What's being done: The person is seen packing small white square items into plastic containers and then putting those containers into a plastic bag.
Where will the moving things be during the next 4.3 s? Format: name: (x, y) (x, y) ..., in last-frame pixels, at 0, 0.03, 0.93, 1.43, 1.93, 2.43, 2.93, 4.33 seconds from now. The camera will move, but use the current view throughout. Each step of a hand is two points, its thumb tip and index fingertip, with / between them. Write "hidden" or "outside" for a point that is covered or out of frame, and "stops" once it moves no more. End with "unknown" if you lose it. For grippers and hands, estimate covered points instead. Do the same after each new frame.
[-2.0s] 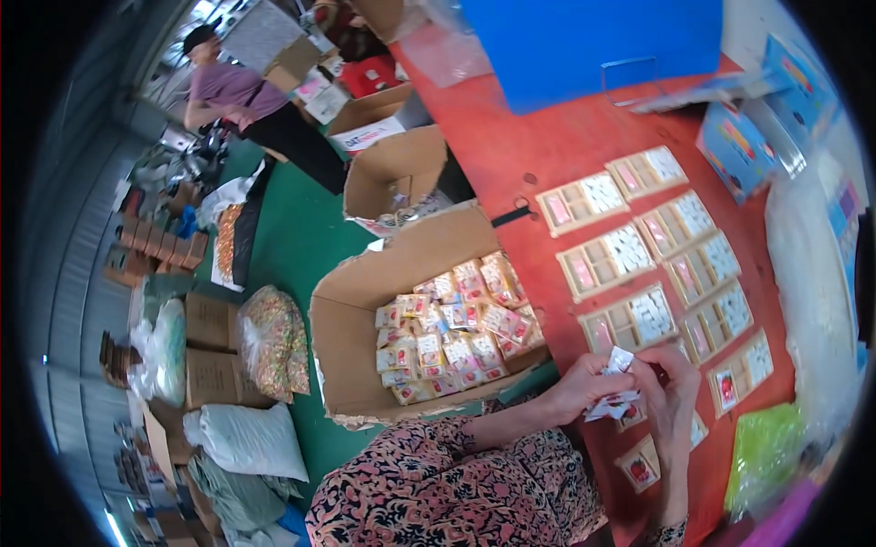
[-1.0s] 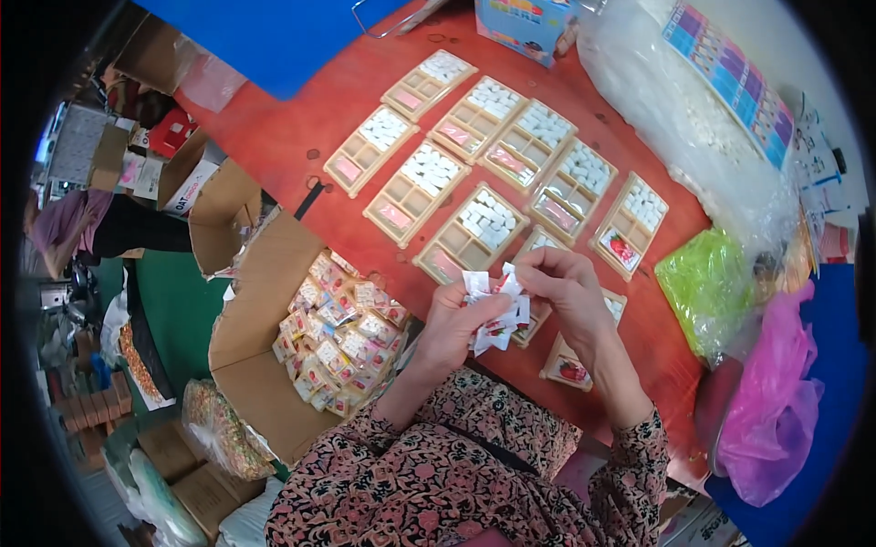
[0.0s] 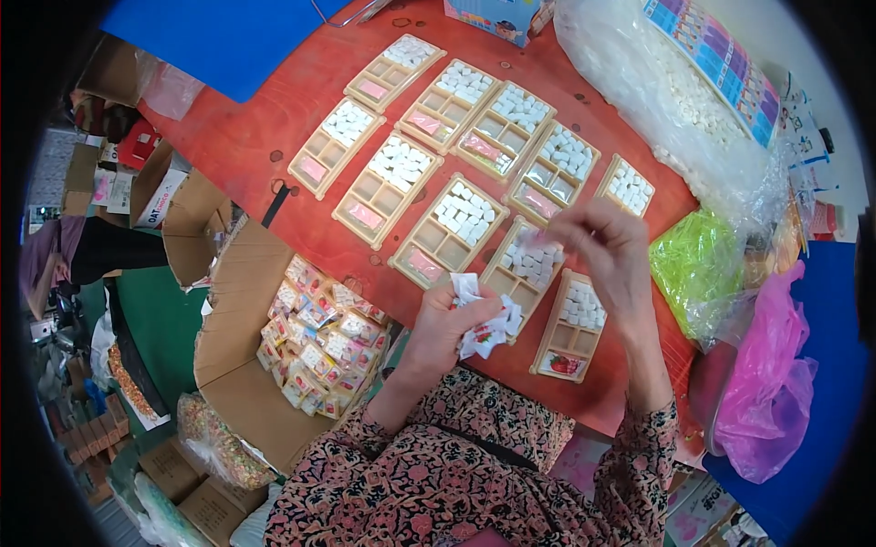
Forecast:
bunch of strawberry sachets: (485, 320) (481, 318) (476, 312) (466, 306) (464, 331) (397, 321) (399, 309) (365, 290)
strawberry sachet: (537, 239) (542, 216) (537, 196) stops
strawberry sachet: hidden hidden hidden hidden (453, 260) (416, 260) (405, 259) (405, 259)
left hand: (497, 307)/(500, 302) (493, 303)/(496, 298) (483, 290)/(487, 285) (473, 280)/(481, 274) (470, 309)/(479, 302) (397, 297)/(404, 292) (393, 284)/(404, 278) (352, 269)/(362, 259)
right hand: (550, 243)/(548, 241) (559, 226)/(555, 223) (553, 227)/(544, 209) (491, 280)/(494, 272) (474, 254)/(474, 252) (461, 289)/(449, 274) (447, 278)/(433, 256) (385, 224)/(386, 215)

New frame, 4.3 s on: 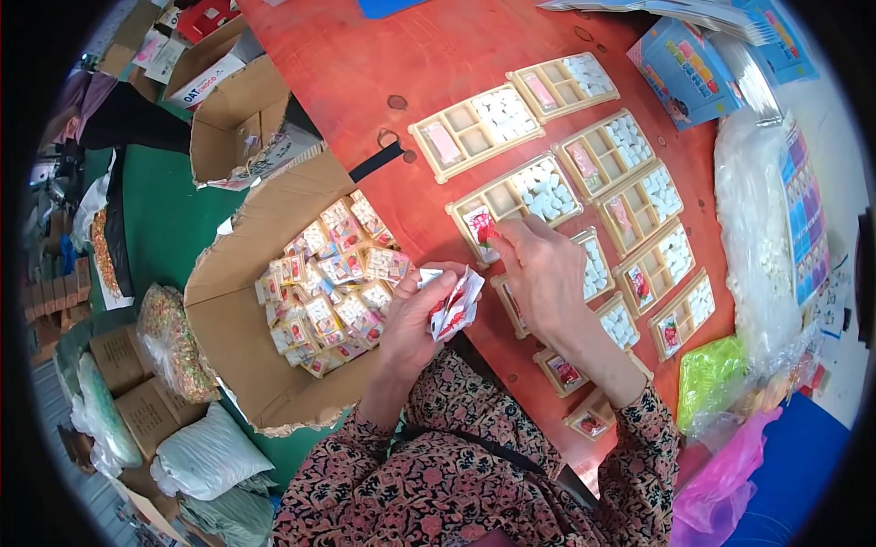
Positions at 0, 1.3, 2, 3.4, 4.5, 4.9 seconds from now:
bunch of strawberry sachets: (453, 302) (489, 332) (510, 342) (477, 330) (492, 317) (488, 327)
strawberry sachet: hidden (510, 337) (551, 328) (645, 214) (624, 236) (624, 236)
left hand: (447, 275)/(460, 267) (482, 300)/(506, 296) (514, 319)/(522, 313) (477, 303)/(488, 304) (487, 287)/(509, 290) (493, 294)/(511, 297)
right hand: (501, 244)/(505, 235) (536, 290)/(532, 294) (551, 301)/(547, 297) (635, 183)/(639, 181) (547, 307)/(541, 283) (521, 317)/(521, 312)

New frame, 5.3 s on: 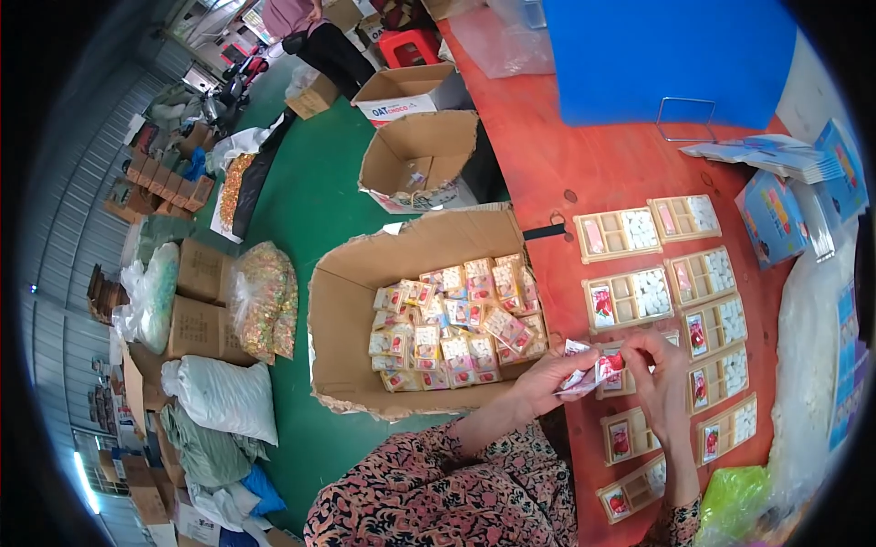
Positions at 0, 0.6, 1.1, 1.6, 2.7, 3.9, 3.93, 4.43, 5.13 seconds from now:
bunch of strawberry sachets: (578, 376) (572, 374) (562, 357) (563, 361) (566, 365) (550, 344) stops
strawberry sachet: (609, 365) (626, 358) (685, 276) stops
strawberry sachet: hidden hidden hidden hidden (595, 344) (665, 215) stops
left hand: (587, 345)/(597, 351) (591, 360)/(588, 356) (572, 340)/(573, 340) (572, 343)/(574, 344) (583, 350)/(592, 347) (556, 320)/(565, 328) (556, 320)/(565, 327) (558, 314)/(570, 321) (558, 305)/(579, 315)
right hand: (631, 350)/(630, 350) (633, 351)/(630, 357) (695, 287)/(692, 292) (684, 291)/(688, 285) (612, 337)/(615, 332) (680, 220)/(681, 220) (679, 221)/(681, 220) (673, 223)/(669, 215) (597, 313)/(599, 319)

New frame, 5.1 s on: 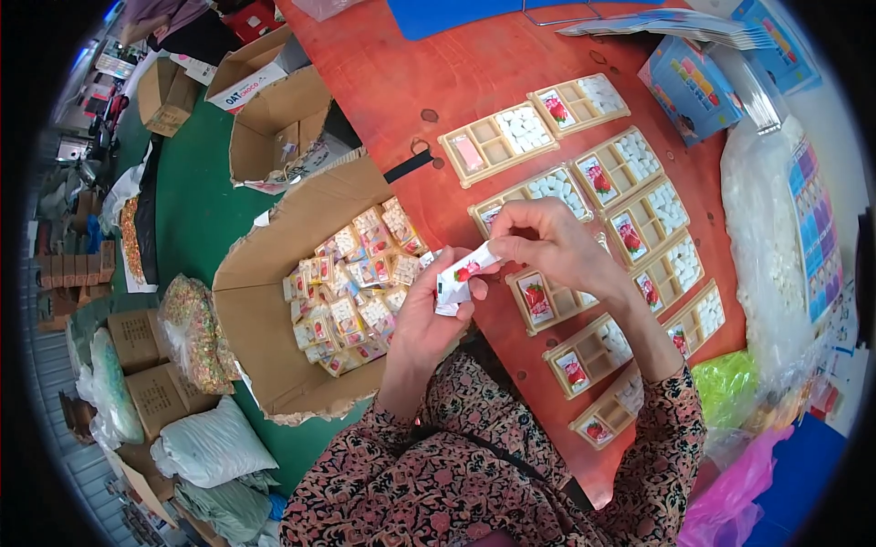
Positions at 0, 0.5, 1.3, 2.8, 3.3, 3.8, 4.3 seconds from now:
bunch of strawberry sachets: (449, 291) (446, 288) (443, 280) (435, 266) stops
strawberry sachet: (472, 265) (486, 262) (523, 222) (465, 156) (464, 155) (464, 156) (459, 140)
left hand: (446, 250)/(474, 253) (462, 268)/(467, 262) (456, 258)/(465, 252) (447, 244)/(458, 238) stops
right hand: (493, 249)/(498, 254) (501, 250)/(505, 256) (541, 206)/(541, 214) (476, 141)/(471, 135) (482, 161)/(474, 144) (474, 170)/(471, 152) (481, 150)/(478, 145)

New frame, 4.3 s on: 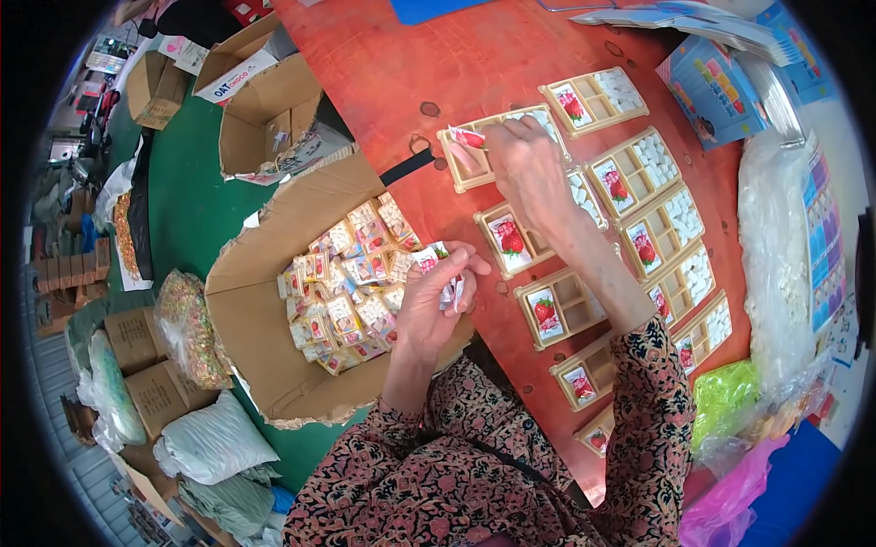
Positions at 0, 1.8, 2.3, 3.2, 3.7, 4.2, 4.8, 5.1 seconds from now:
bunch of strawberry sachets: (443, 278) hidden (486, 365) (702, 471) (698, 531) hidden hidden hidden
beige compartment tray with white candies: (600, 431) (600, 431) (600, 431) (600, 431) (600, 431) (600, 431) (627, 410) (625, 409)
left hand: (456, 253)/(466, 248) (462, 280)/(494, 292) (500, 317)/(523, 324) (733, 439)/(720, 466) (717, 527)/(701, 532) outside/(692, 545) (590, 443)/(643, 402) (587, 439)/(639, 399)
right hand: (490, 148)/(488, 143) (484, 351)/(482, 323) (535, 377)/(544, 353) (700, 520)/(707, 520) (659, 532)/(667, 532) (659, 536)/(670, 537) (650, 461)/(662, 455) (668, 418)/(683, 406)

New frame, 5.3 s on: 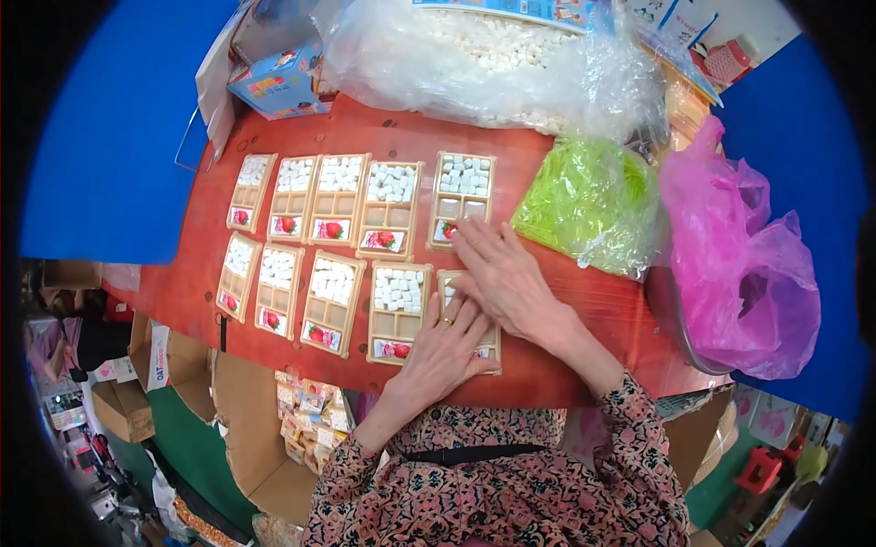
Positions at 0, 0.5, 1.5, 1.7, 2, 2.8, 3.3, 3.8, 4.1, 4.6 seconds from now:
stack of clear plastic sleeves: hidden (276, 33) (276, 33) (276, 33) (276, 33) (276, 33) (273, 32) (265, 38) (265, 37) (297, 36)
left hand: (496, 367)/(487, 306) (497, 366)/(488, 296) (484, 365)/(474, 316) (472, 362)/(461, 316) (429, 339)/(413, 296) (391, 349)/(378, 320) (336, 273)/(334, 251) (273, 62)/(333, 42) (254, 58)/(309, 39) (283, 54)/(290, 38)
right hand: (463, 277)/(461, 233) (512, 262)/(508, 205) (683, 128)/(691, 131) (678, 123)/(687, 123) (658, 40)/(664, 38) (311, 46)/(320, 5) (295, 49)/(317, 13) (272, 62)/(300, 12) (254, 71)/(288, 12) (277, 55)/(296, 18)

